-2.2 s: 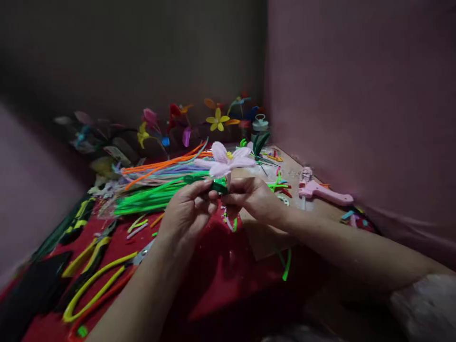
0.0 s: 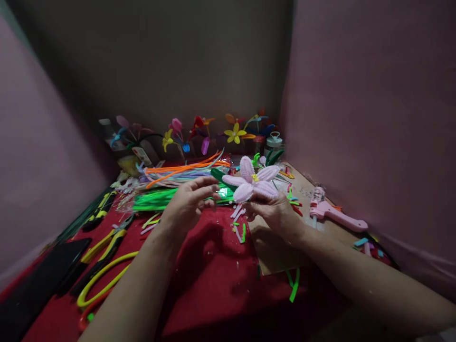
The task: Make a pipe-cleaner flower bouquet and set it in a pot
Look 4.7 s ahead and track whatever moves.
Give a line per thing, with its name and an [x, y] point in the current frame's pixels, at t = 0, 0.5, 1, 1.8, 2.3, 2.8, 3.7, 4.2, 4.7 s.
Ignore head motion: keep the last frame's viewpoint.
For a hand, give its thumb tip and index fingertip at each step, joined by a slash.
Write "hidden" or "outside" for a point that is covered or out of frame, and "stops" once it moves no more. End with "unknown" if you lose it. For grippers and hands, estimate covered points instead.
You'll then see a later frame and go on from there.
open pink pipe-cleaner flower with leaf: [252, 182] [253, 197] [248, 200] [251, 200] [251, 200] [252, 196] [253, 198] [253, 199] [249, 201]
left hand: [219, 189]/[220, 182] [232, 196]/[233, 197] [218, 185]/[212, 190] [246, 203]/[239, 221] [241, 197]/[249, 221] [257, 211]/[263, 221] [254, 211]/[244, 229] [239, 201]/[233, 221] [239, 202]/[221, 227]
right hand: [242, 205]/[246, 209] [242, 209]/[247, 218] [241, 212]/[238, 216] [246, 203]/[242, 204] [249, 201]/[252, 210] [250, 203]/[253, 211] [245, 207]/[240, 209] [248, 207]/[244, 210] [248, 207]/[248, 218]

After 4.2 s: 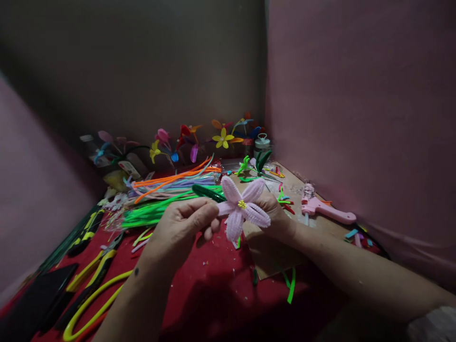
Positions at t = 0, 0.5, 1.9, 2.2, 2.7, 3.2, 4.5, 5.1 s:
open pink pipe-cleaner flower with leaf: [241, 205] [237, 207] [240, 193] [238, 197] [241, 200] [237, 210] [230, 227] [227, 234]
left hand: [224, 210]/[221, 230] [225, 211]/[208, 238] [206, 195]/[206, 221] [229, 198]/[218, 221] [227, 206]/[227, 230] [226, 183]/[208, 208] [241, 208]/[234, 223] [242, 214]/[236, 218]
right hand: [238, 214]/[234, 217] [238, 213]/[239, 224] [240, 207]/[241, 220] [241, 209]/[248, 222] [245, 212]/[247, 224] [243, 217]/[246, 227] [238, 221]/[241, 232] [237, 223]/[232, 232]

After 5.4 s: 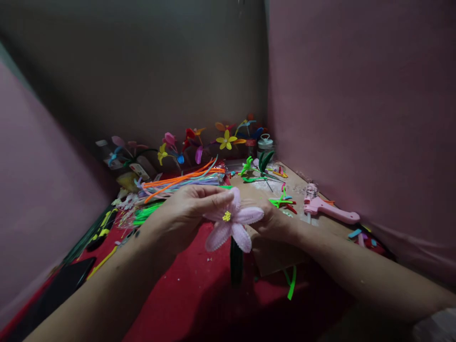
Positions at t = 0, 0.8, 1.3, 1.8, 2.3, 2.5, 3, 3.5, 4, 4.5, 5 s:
open pink pipe-cleaner flower with leaf: [229, 220] [243, 173] [239, 173] [227, 188] [231, 188] [230, 185] [243, 174] [233, 185] [233, 188] [229, 184] [222, 178]
left hand: [235, 194]/[235, 203] [240, 213]/[241, 207] [209, 196]/[202, 184] [210, 205]/[212, 195] [214, 207]/[217, 201] [212, 201]/[213, 192] [235, 210]/[232, 208] [221, 198]/[219, 207] [224, 204]/[220, 210] [232, 205]/[228, 209] [236, 210]/[233, 210]
right hand: [239, 219]/[233, 225] [238, 203]/[240, 208] [236, 207]/[238, 211] [232, 225]/[237, 229] [233, 222]/[236, 226] [232, 218]/[235, 221] [237, 205]/[239, 209] [233, 216]/[238, 216] [231, 220]/[236, 220] [232, 220]/[232, 221] [233, 220]/[234, 226]

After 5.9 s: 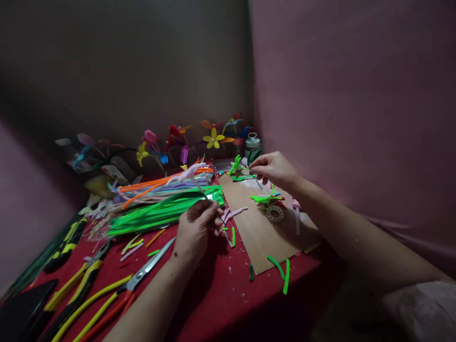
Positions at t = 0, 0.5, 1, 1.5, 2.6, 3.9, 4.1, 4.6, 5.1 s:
open pink pipe-cleaner flower with leaf: [190, 174] [190, 174] [191, 174] [192, 175] [176, 178] [194, 166] [200, 167] [189, 185] [183, 191]
bright green pipe-cleaner flower with leaf: [236, 165] [236, 165] [236, 165] [236, 155] [219, 149] [229, 169] stops
pink pipe-cleaner bud with dark green leaf: [244, 161] [244, 161] [243, 163] [243, 157] [189, 144] hidden hidden hidden hidden
left hand: [220, 203]/[219, 207] [221, 208]/[218, 207] [222, 208]/[218, 208] [222, 208]/[218, 208] [213, 202]/[215, 206] [218, 205]/[225, 206] [223, 207]/[225, 220] [207, 199]/[203, 203] [206, 199]/[207, 211]
right hand: [251, 171]/[247, 172] [257, 175]/[255, 173] [256, 179]/[256, 177] [255, 173]/[257, 171] [222, 196]/[226, 197] [234, 185]/[234, 189] [215, 204]/[213, 206] [210, 208]/[213, 209] [217, 214]/[216, 221]

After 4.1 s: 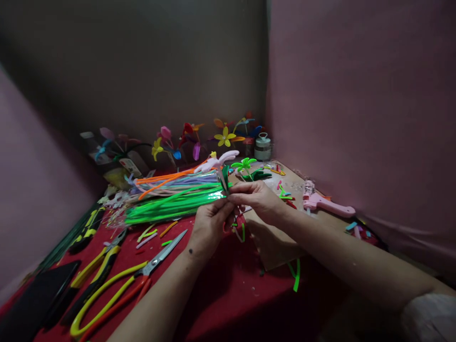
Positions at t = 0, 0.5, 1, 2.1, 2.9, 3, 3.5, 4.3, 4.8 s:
open pink pipe-cleaner flower with leaf: [217, 161] [207, 179] [203, 184] [215, 187] [201, 181] [205, 179] [192, 170] [214, 187] [220, 188]
bright green pipe-cleaner flower with leaf: [244, 164] [244, 164] [244, 164] [244, 164] [244, 164] [244, 164] [244, 164] [253, 140] [276, 136]
left hand: [238, 201]/[239, 214] [222, 192]/[219, 196] [222, 192]/[222, 204] [229, 197]/[224, 200] [220, 188]/[223, 197] [226, 192]/[226, 198] [210, 195]/[211, 202] [207, 204]/[202, 206] [215, 195]/[213, 200]
right hand: [230, 198]/[227, 200] [226, 202]/[227, 203] [232, 208]/[230, 214] [237, 211]/[236, 212] [231, 206]/[235, 204] [233, 204]/[236, 202] [245, 192]/[243, 191] [257, 163]/[258, 168] [257, 175]/[258, 179]

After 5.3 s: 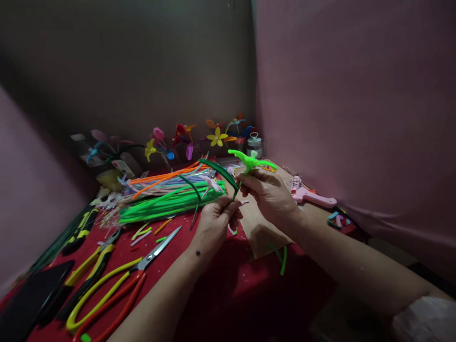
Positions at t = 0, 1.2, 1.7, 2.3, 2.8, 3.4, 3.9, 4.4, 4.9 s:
open pink pipe-cleaner flower with leaf: [212, 184] [212, 184] [212, 184] [211, 184] [206, 159] [208, 171] [206, 174] [208, 170] [216, 172]
bright green pipe-cleaner flower with leaf: [252, 161] [261, 182] [274, 173] [261, 150] [256, 163] [243, 161] [245, 162] [250, 166] [252, 176]
left hand: [241, 202]/[241, 208] [250, 220]/[253, 229] [243, 206]/[247, 218] [200, 204]/[197, 209] [212, 190]/[206, 195] [224, 196]/[220, 205] [223, 196]/[221, 207] [225, 197]/[223, 201] [226, 196]/[222, 206]
right hand: [239, 178]/[241, 185] [250, 197]/[255, 198] [241, 201]/[240, 207] [238, 179]/[236, 184] [230, 185]/[230, 193] [223, 192]/[226, 199] [223, 193]/[223, 197] [223, 192]/[226, 193] [227, 194]/[229, 199]

